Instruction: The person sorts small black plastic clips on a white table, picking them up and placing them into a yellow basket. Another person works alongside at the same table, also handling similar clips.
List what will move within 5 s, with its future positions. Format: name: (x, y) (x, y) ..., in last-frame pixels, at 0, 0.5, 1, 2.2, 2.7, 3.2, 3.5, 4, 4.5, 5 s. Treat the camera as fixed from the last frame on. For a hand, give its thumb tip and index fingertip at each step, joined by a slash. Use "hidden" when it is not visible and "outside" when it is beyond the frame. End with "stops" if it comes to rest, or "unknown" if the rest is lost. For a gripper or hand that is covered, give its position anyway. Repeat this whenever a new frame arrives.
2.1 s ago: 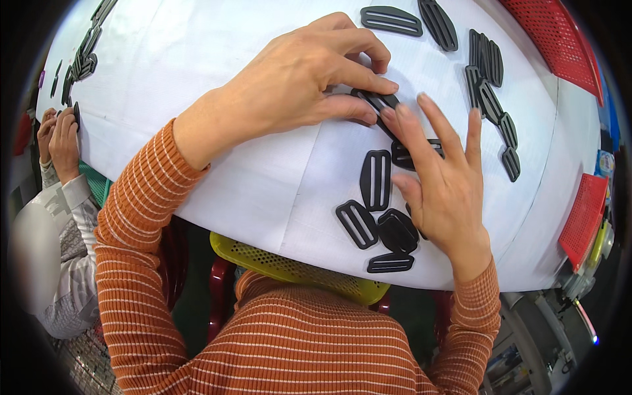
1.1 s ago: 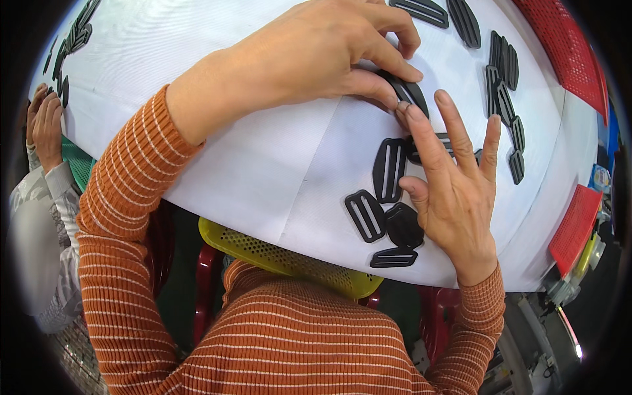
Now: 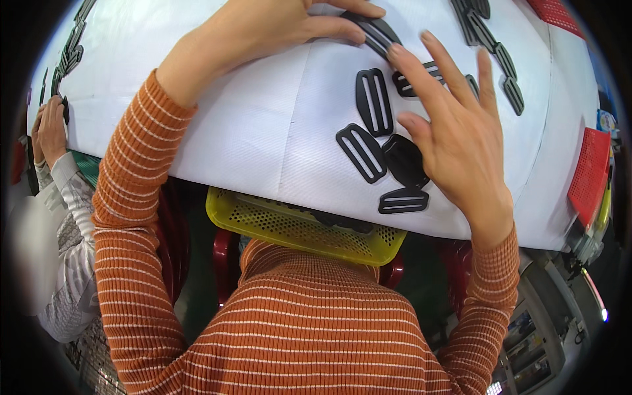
black slotted plastic clip: hidden hidden outside (394, 12) (393, 16) (395, 14) (414, 30) hidden hidden hidden
black slotted plastic clip: (419, 79) (419, 79) (397, 98) (407, 98) (407, 98) (407, 98) (411, 98) hidden hidden hidden
black slotted plastic clip: (472, 89) (472, 89) (472, 89) (472, 89) (464, 118) (463, 130) (458, 117) hidden hidden hidden
black slotted plastic clip: outside outside outside outside outside outside outside outside (403, 19) (365, 173)
left hand: (357, 39)/(376, 11) (339, 3)/outside outside (362, 127)/(398, 84) (364, 53)/(394, 7) (358, 54)/(391, 8) (397, 93)/(424, 41) (362, 198)/(406, 163) (386, 29)/(413, 5) (336, 175)/(351, 137)
right hand: (402, 108)/(400, 51) (448, 152)/(455, 127) (409, 138)/(416, 101) (411, 228)/(424, 173) (467, 146)/(480, 124) (493, 151)/(499, 134) (419, 137)/(471, 90) (410, 236)/(433, 188) (422, 21)/outside (525, 344)/(544, 316)

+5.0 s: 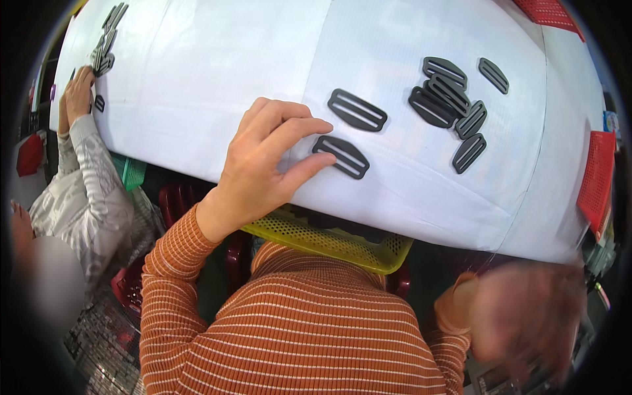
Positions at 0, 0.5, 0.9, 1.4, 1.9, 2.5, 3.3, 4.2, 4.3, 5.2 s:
black slotted plastic clip: (341, 156) (346, 146) (348, 154) (345, 161) (344, 163) (348, 165) (353, 165) (333, 150) stops
black slotted plastic clip: (357, 110) (357, 110) (357, 110) (357, 110) (357, 110) (357, 110) (357, 110) (357, 110) (347, 99) (321, 89)
black slotted plastic clip: (469, 153) (469, 153) (469, 153) (469, 153) (469, 153) (469, 153) (469, 153) (461, 140) (459, 141) (427, 150)
left hand: (317, 161)/(323, 122) (326, 154)/(349, 120) (332, 154)/(353, 129) (330, 161)/(349, 138) (330, 165)/(347, 140) (334, 167)/(348, 141) (331, 168)/(345, 148) (336, 82)/(340, 65) (357, 90)/(363, 73) (406, 103)/(408, 94)

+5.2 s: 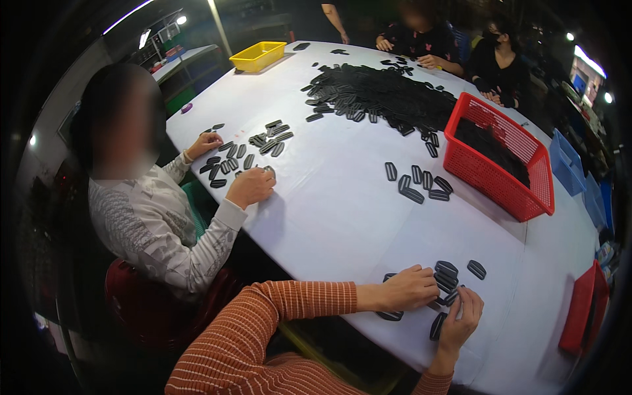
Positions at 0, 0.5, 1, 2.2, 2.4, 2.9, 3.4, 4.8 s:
black slotted plastic clip: hidden hidden (442, 284) (418, 290) (418, 292) (418, 284) (418, 286) (415, 280)
black slotted plastic clip: (447, 268) (447, 268) (447, 268) (420, 246) stops
black slotted plastic clip: (477, 269) (477, 269) (477, 269) (477, 269) (477, 269) (472, 263) (464, 272) (457, 267)
left hand: (430, 299)/(433, 294) (426, 306)/(427, 302) (411, 257)/(422, 253) (416, 239)/(420, 235) (412, 282)/(425, 275) (418, 275)/(425, 271) (402, 219)/(407, 216) (408, 284)/(422, 262)
right hand: (459, 301)/(460, 290) (455, 301)/(455, 292) (449, 299)/(454, 287) (453, 278)/(456, 270) (456, 298)/(459, 284) (473, 274)/(477, 264) (465, 282)/(469, 271) (412, 290)/(429, 263)

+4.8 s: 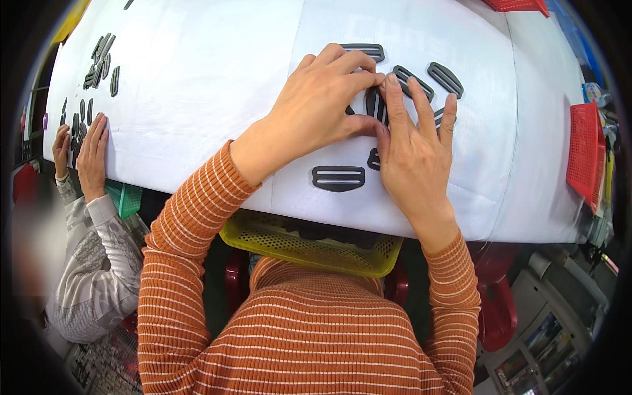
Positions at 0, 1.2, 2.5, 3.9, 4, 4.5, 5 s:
black slotted plastic clip: (376, 105) (392, 109) hidden hidden hidden hidden hidden
black slotted plastic clip: hidden hidden hidden (375, 139) (377, 141) (365, 175) (352, 187)
black slotted plastic clip: hidden hidden hidden (404, 136) (404, 136) (404, 184) (401, 202)
black slotted plastic clip: hidden hidden hidden (447, 155) (449, 158) (456, 165) (456, 165)
left hand: (368, 120)/(377, 79) (336, 28)/(348, 9) outside (368, 133)/(371, 97) (373, 147)/(374, 110) (348, 179)/(354, 165) (377, 108)/(387, 86)
right hand: (378, 128)/(391, 79) (467, 105)/(471, 73) (408, 193)/(423, 170) (422, 185)/(433, 168) (418, 165)/(433, 147) (395, 192)/(411, 175) (406, 126)/(422, 99)

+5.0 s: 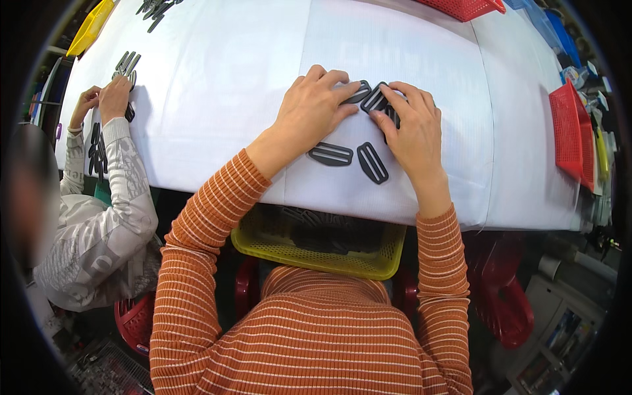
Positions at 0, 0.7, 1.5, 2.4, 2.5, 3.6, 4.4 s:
black slotted plastic clip: (331, 154) (331, 154) (331, 154) (331, 154) (331, 154) (324, 177) hidden
black slotted plastic clip: (372, 163) (372, 163) (372, 163) (372, 163) (372, 163) (370, 193) hidden
black slotted plastic clip: (354, 93) (326, 102) (324, 108) (329, 108) (329, 108) (309, 143) hidden
black slotted plastic clip: (375, 98) (372, 93) (372, 93) (372, 93) (372, 93) (341, 113) hidden
black slotted plastic clip: (392, 118) (392, 118) (375, 137) (374, 141) (374, 141) (350, 145) hidden
black slotted plastic clip: (415, 133) (415, 133) (415, 133) (413, 150) (418, 148) hidden hidden
left hand: (347, 104)/(353, 86) (323, 107)/(324, 97) (319, 97)/(320, 93) (341, 124)/(362, 109) (313, 86)/(330, 70) (270, 64)/(277, 54) (207, 6)/(191, 4)
right hand: (374, 117)/(384, 93) (369, 73)/(377, 71) (394, 138)/(394, 132) (411, 158)/(428, 133) (415, 158)/(437, 126) (322, 172)/(315, 126) (366, 165)/(365, 135)

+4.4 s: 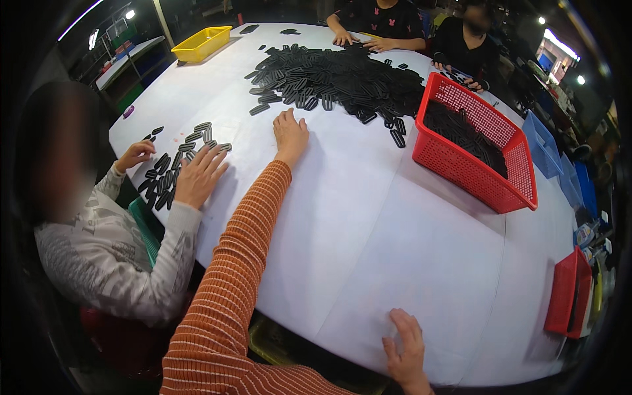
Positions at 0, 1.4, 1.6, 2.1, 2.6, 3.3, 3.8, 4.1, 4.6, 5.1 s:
heap of black plastic clips: (346, 91) (342, 131) (338, 136) (335, 136) (349, 171) (391, 232) (399, 250) stops
black slotted plastic clip: hidden hidden hidden hidden hidden hidden hidden (365, 320) (371, 331) (371, 333)
black slotted plastic clip: hidden hidden hidden hidden hidden hidden hidden (402, 307) (403, 307) (418, 315)
left hand: (302, 122)/(290, 110) (296, 73)/(297, 84) (315, 85)/(306, 84) (338, 93)/(333, 90) (339, 125)/(335, 127) (401, 198)/(402, 182) (362, 282)/(374, 266) (353, 326)/(367, 314) (357, 338)/(374, 311) (355, 338)/(370, 326)
right hand: (382, 333)/(390, 312) (384, 84)/(393, 91) (368, 91)/(388, 89) (347, 92)/(354, 85) (348, 130)/(351, 121) (420, 243)/(424, 223) (389, 290)/(396, 270) (390, 336)/(395, 324) (403, 317)/(411, 302) (424, 322)/(427, 314)

